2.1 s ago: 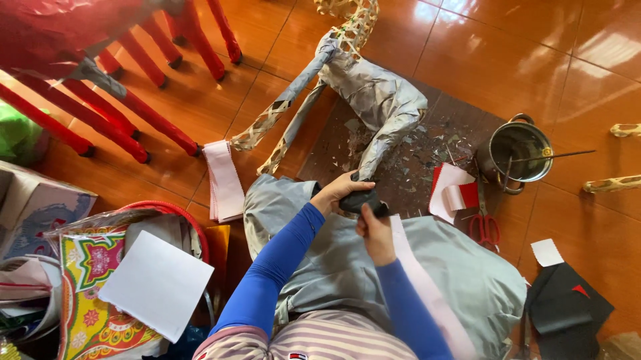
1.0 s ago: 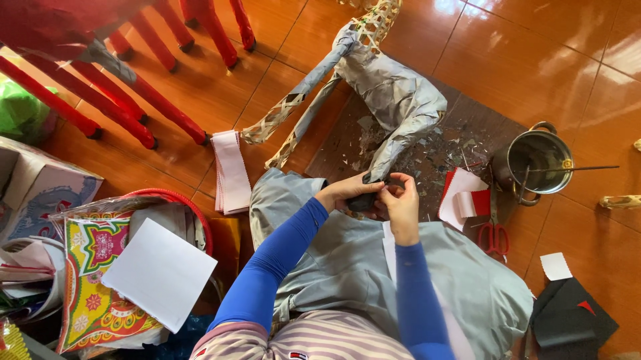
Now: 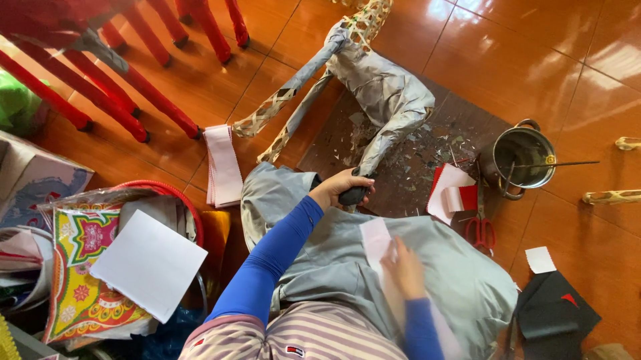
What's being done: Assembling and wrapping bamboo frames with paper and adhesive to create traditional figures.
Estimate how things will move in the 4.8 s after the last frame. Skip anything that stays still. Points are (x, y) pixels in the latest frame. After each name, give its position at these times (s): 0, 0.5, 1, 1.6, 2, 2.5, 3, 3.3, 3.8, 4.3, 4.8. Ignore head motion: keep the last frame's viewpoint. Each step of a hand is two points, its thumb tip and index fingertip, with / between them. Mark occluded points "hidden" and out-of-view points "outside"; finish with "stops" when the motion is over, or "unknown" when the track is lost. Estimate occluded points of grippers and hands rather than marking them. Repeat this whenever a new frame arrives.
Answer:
bamboo horse frame covered in grey paper: (375, 84) (377, 80) (385, 82) (398, 70) (392, 77) (383, 88) (376, 84) (376, 94) stops
long red paper strip with white back: (396, 280) (422, 260) (517, 208) (537, 278) (506, 191) (444, 217) (434, 212) (429, 223) (437, 239) stops
left hand: (371, 181)/(371, 177) (373, 183)/(370, 177) (373, 189)/(371, 182) (381, 184)/(381, 175) (382, 183)/(382, 174) (366, 165)/(377, 178) (333, 172)/(346, 178) (346, 178)/(348, 179) (345, 182)/(349, 183) (346, 182)/(341, 171) (370, 186)/(366, 185)
right hand: (385, 256)/(398, 234) (439, 241)/(441, 232) (526, 177)/(534, 178) (524, 138)/(529, 144) (515, 145)/(513, 142) (365, 194)/(365, 174) (349, 193)/(349, 173) (366, 208)/(363, 208) (385, 204)/(384, 196) (383, 196)/(379, 190) (382, 196)/(380, 189)

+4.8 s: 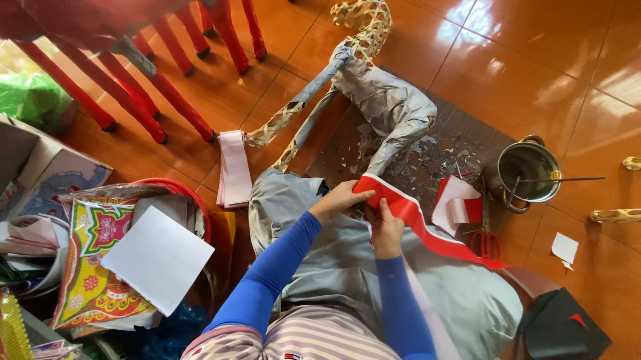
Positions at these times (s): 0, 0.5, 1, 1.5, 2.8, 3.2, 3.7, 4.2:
bamboo horse frame covered in grey paper: (383, 100) (381, 97) (379, 96) (385, 100) (380, 100) (380, 101) (366, 96) (376, 97)
long red paper strip with white back: (436, 240) (443, 233) (435, 216) (417, 203) (406, 178) (425, 191) (380, 118) (410, 186)
left hand: (372, 191)/(368, 189) (377, 194)/(371, 186) (360, 180)/(370, 185) (355, 182)/(336, 154) (373, 193)/(369, 177) (365, 190)/(360, 166) (401, 144)/(406, 123) (382, 177)/(377, 165)
right hand: (384, 201)/(381, 195) (385, 202)/(387, 190) (368, 176)/(374, 175) (372, 177)/(364, 169) (373, 184)/(371, 186) (365, 174)/(361, 174) (374, 176)/(390, 165) (386, 184)/(378, 188)

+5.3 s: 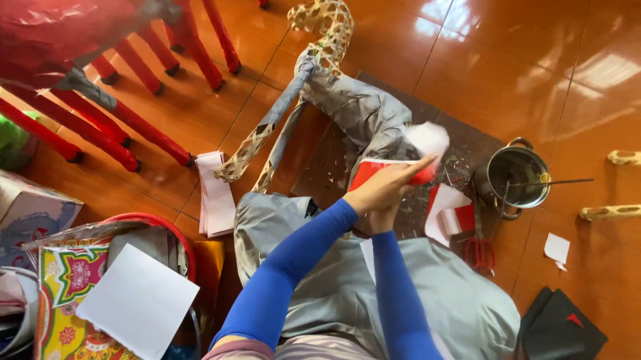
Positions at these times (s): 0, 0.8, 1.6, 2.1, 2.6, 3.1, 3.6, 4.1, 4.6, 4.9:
bamboo horse frame covered in grey paper: (359, 108) (357, 110) (351, 112) (351, 111) (348, 111) (349, 113) (345, 115) (396, 97) (399, 109) (399, 109)
black paper sheet: (343, 236) (343, 236) (343, 236) (343, 236) (343, 236) (343, 236) (320, 233) (437, 216) (443, 231) (443, 231)
long red paper strip with white back: (386, 170) (386, 185) (373, 157) (390, 155) (368, 170) (368, 176) (352, 178) (442, 159) (446, 172) (446, 172)
left hand: (405, 184)/(426, 152) (375, 185)/(363, 158) (388, 193)/(395, 155) (384, 188)/(384, 147) (378, 189)/(368, 162) (365, 194)/(356, 174) (194, 177)/(197, 165) (320, 181)/(319, 166) (326, 247)/(330, 241) (315, 243)/(317, 242)
right hand: (379, 182)/(389, 171) (438, 203)/(441, 196) (381, 164)/(365, 156) (414, 150)/(412, 145) (407, 145)/(421, 140) (398, 139)/(412, 133) (348, 214)/(346, 200) (439, 213)/(438, 201) (530, 320)/(527, 323) outside

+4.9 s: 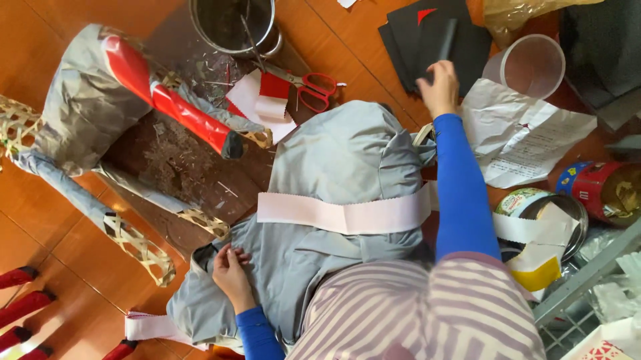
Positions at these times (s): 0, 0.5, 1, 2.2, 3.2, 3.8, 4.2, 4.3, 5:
black paper sheet: (443, 48) (440, 53) (434, 49) (256, 178) (273, 200) (273, 179) (270, 197) (269, 198) (260, 188)
black paper sheet: hidden hidden (433, 49) (247, 192) (265, 213) (330, 101) (426, 51) (417, 62) (417, 62)
black paper sheet: hidden hidden (433, 48) (225, 227) (243, 246) (244, 209) (239, 229) (238, 229) (222, 226)
left hand: (229, 249)/(231, 243) (230, 249)/(232, 244) (229, 251)/(231, 246) (237, 221)/(236, 216) (248, 214)/(249, 215) (240, 222)/(238, 222) (233, 226)/(234, 224) (235, 226)/(236, 227) (243, 228)/(248, 217)
right hand: (418, 79)/(431, 70) (425, 79)/(425, 66) (415, 74)/(428, 79) (257, 215)/(251, 215) (254, 224)/(241, 210) (356, 82)/(361, 81) (456, 46)/(470, 31) (440, 50)/(454, 30) (251, 234)/(240, 227)

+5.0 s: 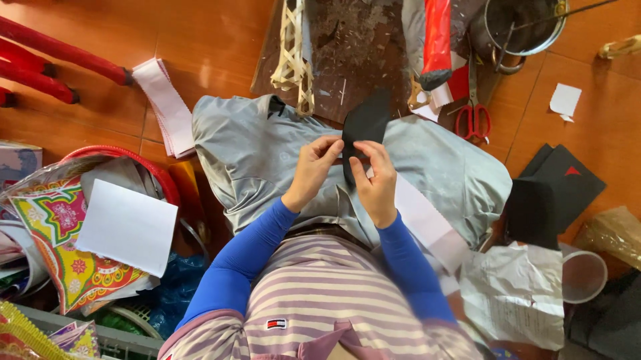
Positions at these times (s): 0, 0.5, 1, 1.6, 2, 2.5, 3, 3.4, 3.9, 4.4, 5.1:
bamboo horse frame covered in grey paper: (292, 35) (292, 35) (292, 35) (292, 35) (292, 35) (292, 35) (292, 35) (292, 35) (292, 35) (292, 35) outside
black paper sheet: (365, 132) (362, 145) (381, 149) (386, 139) (378, 138) (340, 134) (343, 141) (349, 119) (324, 119) (305, 116) (273, 93)
black paper sheet: (365, 132) (360, 145) (377, 149) (382, 140) (374, 140) (346, 155) (529, 204) (513, 203) stops
left hand: (338, 143)/(347, 140) (344, 150)/(339, 151) (357, 173)/(359, 163) (341, 145)/(346, 144) (340, 147)/(338, 148) (344, 155)/(341, 152) (307, 125)/(304, 121) (322, 122)/(318, 119) (303, 116)/(296, 101) (276, 109)/(290, 109) (266, 99)/(291, 103)
right hand: (353, 158)/(356, 145) (355, 157)/(360, 145) (364, 152)/(366, 152) (357, 154)/(357, 149) (356, 155)/(359, 147) (352, 160)/(355, 152) (551, 224)/(572, 223) (343, 169)/(367, 121) (353, 104)/(345, 101) (330, 109)/(327, 91) (301, 135)/(296, 119)

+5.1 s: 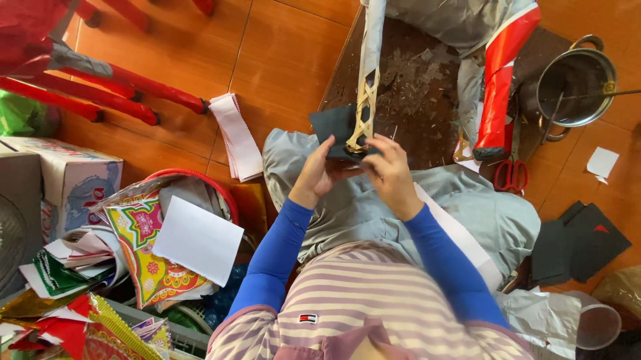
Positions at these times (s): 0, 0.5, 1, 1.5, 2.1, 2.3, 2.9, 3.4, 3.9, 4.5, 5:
bamboo horse frame covered in grey paper: (441, 18) (447, 21) (446, 34) (374, 53) (375, 57) (378, 57) (382, 76) (404, 47) outside outside (425, 5)
black paper sheet: (339, 132) (346, 131) (364, 132) (378, 140) (368, 134) (365, 135) (365, 138) (365, 144) (364, 150) (360, 144) hidden
long red paper strip with white back: (461, 235) (461, 235) (461, 235) (461, 235) (461, 235) (461, 235) (444, 209) (499, 220) (621, 205) (514, 169) (414, 150)
left hand: (329, 135)/(351, 138) (354, 138)/(355, 132) (369, 115)/(357, 104) (378, 124)/(373, 111) (372, 117)/(374, 112) (374, 118)/(375, 111) (380, 121)/(384, 112) (380, 121)/(386, 116) (377, 123)/(384, 121) (372, 118)/(377, 120) (320, 115)/(340, 116)
right hand: (362, 173)/(360, 160) (372, 126)/(377, 125) (371, 115)/(378, 117) (398, 149)/(394, 139) (377, 135)/(384, 117) (376, 127)/(377, 116) (433, 201)/(446, 180) (472, 187)/(467, 179) (577, 72)/(587, 67) (492, 144)/(489, 120) (349, 145)/(335, 130)

